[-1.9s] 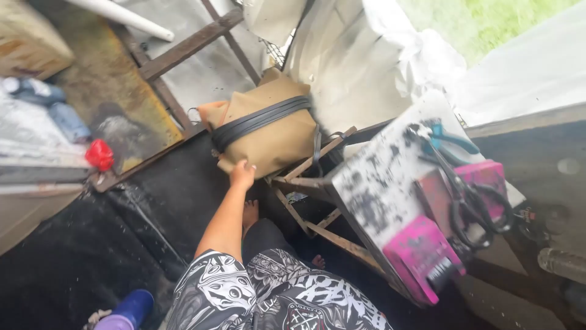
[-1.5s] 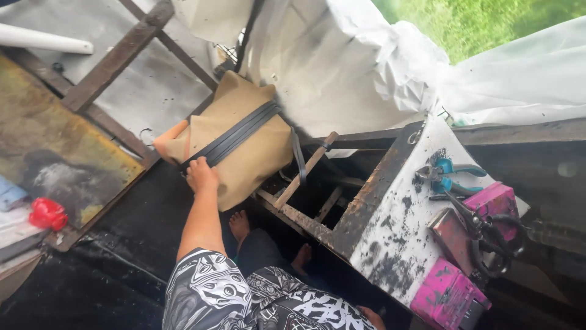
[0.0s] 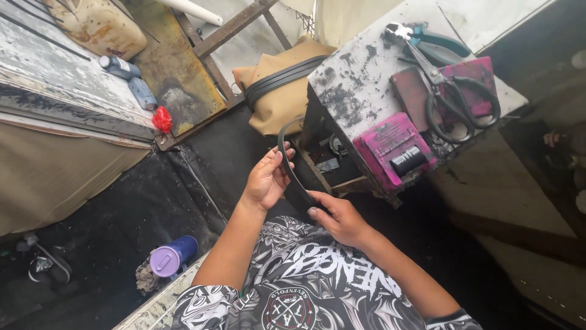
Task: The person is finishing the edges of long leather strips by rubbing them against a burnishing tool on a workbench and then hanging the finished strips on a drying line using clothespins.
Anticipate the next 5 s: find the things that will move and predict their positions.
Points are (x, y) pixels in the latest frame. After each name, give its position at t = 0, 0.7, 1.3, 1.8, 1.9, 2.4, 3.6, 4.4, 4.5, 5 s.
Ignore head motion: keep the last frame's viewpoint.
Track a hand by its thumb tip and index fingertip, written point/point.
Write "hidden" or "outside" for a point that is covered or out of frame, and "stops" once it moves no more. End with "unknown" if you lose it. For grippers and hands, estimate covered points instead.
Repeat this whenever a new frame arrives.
long black leather strip: (291, 176) (299, 152) (302, 153) (299, 148) (303, 149) (288, 147) (293, 166) (297, 157) (306, 167) (329, 162)
left hand: (280, 153)/(288, 144) (268, 117)/(277, 110) (267, 107)/(277, 105) (254, 87)/(261, 81) (253, 85)/(261, 79) (239, 74)/(246, 66) (265, 86)/(270, 84) (294, 122)/(298, 108) (299, 130)/(303, 115) (319, 173)/(327, 160)
right hand: (312, 213)/(305, 193) (348, 221)/(346, 208) (355, 235)/(351, 222) (391, 255)/(384, 249) (395, 259)/(387, 256) (388, 289)/(380, 294) (369, 287)/(365, 292) (337, 286)/(337, 282) (334, 280)/(335, 276) (342, 252)/(348, 245)

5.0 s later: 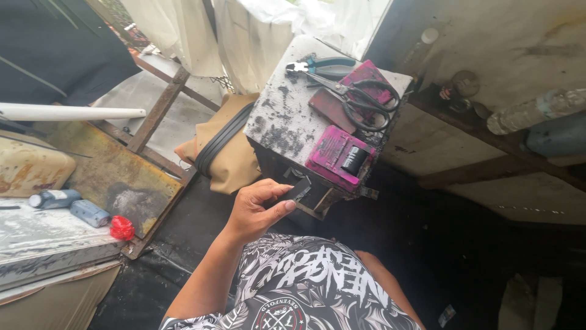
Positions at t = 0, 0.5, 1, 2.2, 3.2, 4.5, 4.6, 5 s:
long black leather strip: (298, 191) (364, 230) (382, 212) (336, 159) (346, 152) (384, 169) (382, 167) (383, 158)
left hand: (295, 204)/(295, 190) (359, 236)/(362, 223) (352, 222)/(359, 214) (233, 74)/(233, 76) (222, 77)/(225, 86) (307, 122)/(318, 111) (297, 114)/(305, 102) (262, 92)/(271, 77)
right hand: (351, 262)/(353, 253) (379, 234)/(381, 217) (416, 214)/(416, 209) (449, 258)/(462, 241) (453, 229)/(453, 226) (450, 232)/(459, 214) (456, 237)/(467, 219) (491, 250)/(506, 235)

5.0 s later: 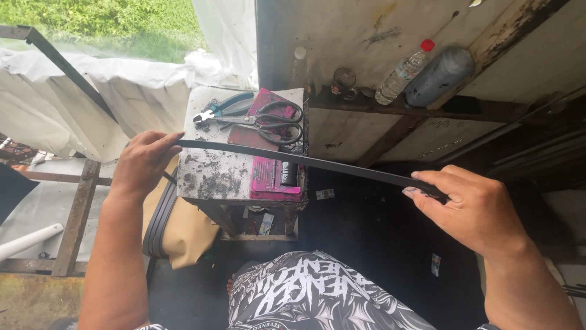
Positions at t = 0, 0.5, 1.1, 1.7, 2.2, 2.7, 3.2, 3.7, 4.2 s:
long black leather strip: (307, 161) (316, 157) (268, 155) (260, 158) (259, 159) (257, 160) (302, 159) (278, 163) (256, 167)
left hand: (179, 151)/(181, 135) (188, 147)/(181, 124) (353, 178)/(350, 157) (341, 170)/(340, 169) (332, 172)/(337, 172) (330, 172)/(334, 169) (291, 160)/(295, 152) (271, 165)/(274, 158) (247, 169)/(254, 159)
right hand: (413, 193)/(415, 177) (417, 183)/(423, 171) (380, 183)/(381, 170) (368, 178)/(366, 170) (364, 180)/(361, 171) (360, 178)/(355, 168) (363, 166)/(357, 154) (327, 166)/(330, 163) (295, 167)/(290, 166)

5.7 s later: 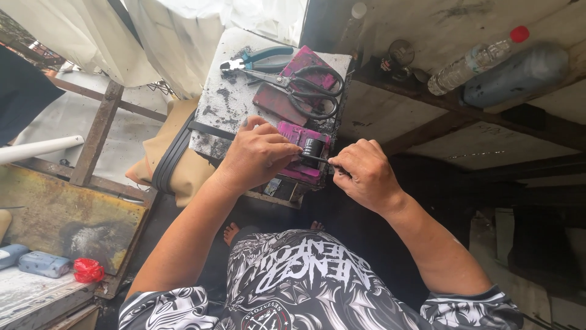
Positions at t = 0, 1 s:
right hand: (337, 163)/(333, 165) (404, 186)/(403, 189)

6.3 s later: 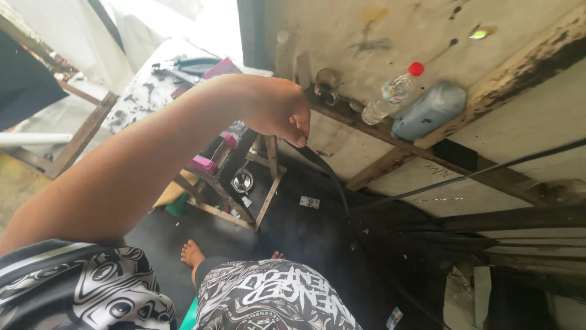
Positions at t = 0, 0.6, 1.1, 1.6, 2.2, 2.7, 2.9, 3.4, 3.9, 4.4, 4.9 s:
long black leather strip: (346, 206) (354, 234) (326, 215) (412, 254) (461, 267) (496, 296) (501, 307) (561, 305) outside outside outside
left hand: (301, 142)/(301, 139) (360, 131)/(347, 125) (418, 142)/(395, 131) (477, 216)/(445, 191) (516, 239)/(491, 212) (577, 253)/(545, 225) outside outside unknown

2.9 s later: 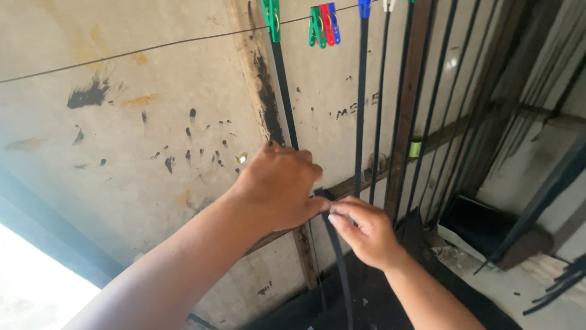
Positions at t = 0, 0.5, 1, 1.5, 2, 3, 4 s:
long black leather strip: (342, 270) (354, 240) (382, 191) (381, 159) (351, 153) (345, 155) (345, 158)
long black leather strip: (292, 133) (292, 133) (292, 133) (292, 133) (292, 133) (310, 134) (255, 164)
blue clothespin: (334, 24) (334, 24) (348, 26) (359, 29) outside (378, 21) (378, 21)
left hand: (325, 203)/(309, 182) (269, 144)/(272, 114) (322, 52)/(351, 25) (338, 44)/(339, 24) (343, 9)/outside (282, 25)/(287, 28) (308, 50)/(349, 12)
right hand: (330, 217)/(326, 213) (366, 165)/(363, 155) (381, 149)/(380, 136) (379, 119)/(375, 108) (347, 103)/(342, 91) (339, 106)/(337, 93) (340, 107)/(335, 98)

